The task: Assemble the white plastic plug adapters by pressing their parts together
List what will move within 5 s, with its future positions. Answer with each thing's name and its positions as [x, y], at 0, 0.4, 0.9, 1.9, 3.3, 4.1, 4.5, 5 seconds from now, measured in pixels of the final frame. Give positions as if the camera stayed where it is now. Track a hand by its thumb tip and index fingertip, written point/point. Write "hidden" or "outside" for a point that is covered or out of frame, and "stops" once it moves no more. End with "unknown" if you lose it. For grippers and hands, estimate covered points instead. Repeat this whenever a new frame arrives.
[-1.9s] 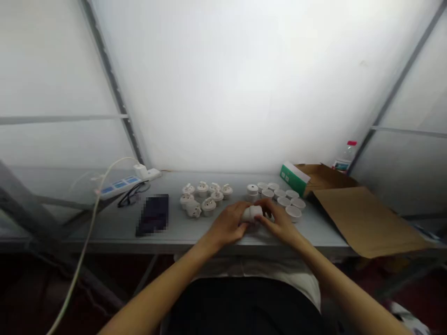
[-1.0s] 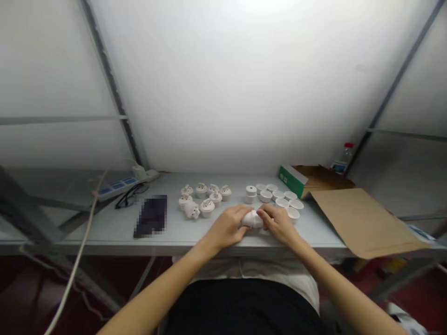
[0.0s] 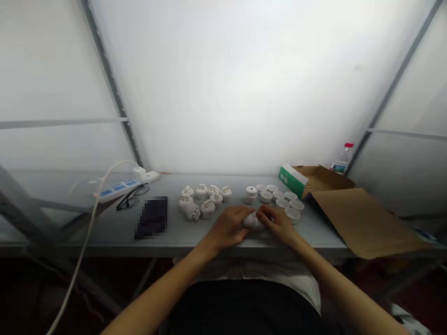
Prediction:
white plug adapter with cap: [253, 220] [252, 214] [251, 214] [251, 219] [243, 195] stops
white plug adapter body: [216, 199] [216, 199] [216, 199] [216, 199] hidden [242, 215] stops
white round plastic cap: [293, 215] [293, 215] [293, 215] [293, 215] [293, 215] [290, 210] [278, 207] [276, 208]
white round plastic cap: [282, 204] [282, 204] [282, 204] [282, 204] [282, 204] [269, 203] [263, 202] [260, 204]
left hand: [252, 229]/[258, 215] [255, 227]/[256, 210] [256, 225]/[255, 211] [256, 229]/[256, 214] [233, 213]/[237, 204] [247, 219]/[250, 208] [247, 218]/[249, 209] [247, 218]/[248, 211]
right hand: [256, 214]/[259, 221] [256, 217]/[257, 214] [257, 216]/[254, 208] [256, 219]/[254, 213] [257, 216]/[250, 209] [263, 214]/[261, 204] [259, 219]/[253, 209] [264, 218]/[253, 209]

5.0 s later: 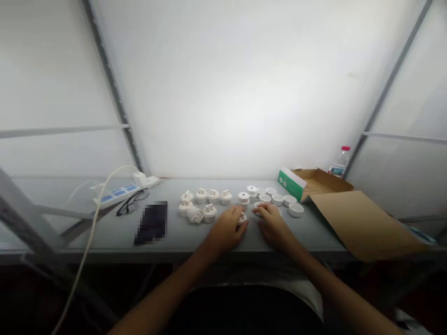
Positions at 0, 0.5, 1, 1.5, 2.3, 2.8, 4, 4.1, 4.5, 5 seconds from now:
white plug adapter body: [242, 219] [242, 219] [243, 220] [244, 223] [245, 224] hidden [247, 224] stops
white round plastic cap: [276, 212] [267, 216] [255, 220] [251, 222] [251, 222] hidden [253, 222] [253, 222] [253, 222] [255, 219]
left hand: [247, 222]/[248, 215] [247, 223]/[248, 216] [248, 225]/[249, 219] [248, 229]/[255, 217] [250, 229]/[254, 217] [248, 230]/[252, 217] [254, 233]/[255, 216] [253, 233]/[255, 215] [256, 236]/[257, 218] unknown
right hand: [264, 222]/[253, 213] [268, 216]/[257, 213] [258, 230]/[247, 230] [259, 234]/[250, 232] [257, 225]/[246, 219] [254, 229]/[246, 225] [256, 228]/[250, 223] [256, 228]/[250, 223] [260, 227]/[251, 223] [260, 228]/[254, 221]

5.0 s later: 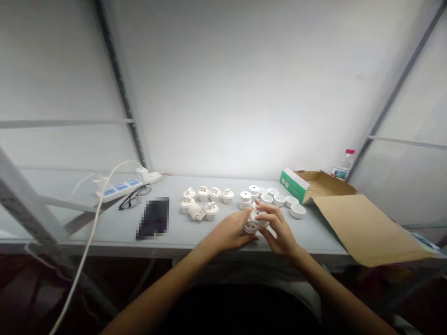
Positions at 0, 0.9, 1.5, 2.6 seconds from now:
right hand: [262, 228]/[257, 220] [252, 227]/[248, 215] [256, 221]/[252, 212] [257, 216]/[255, 216]

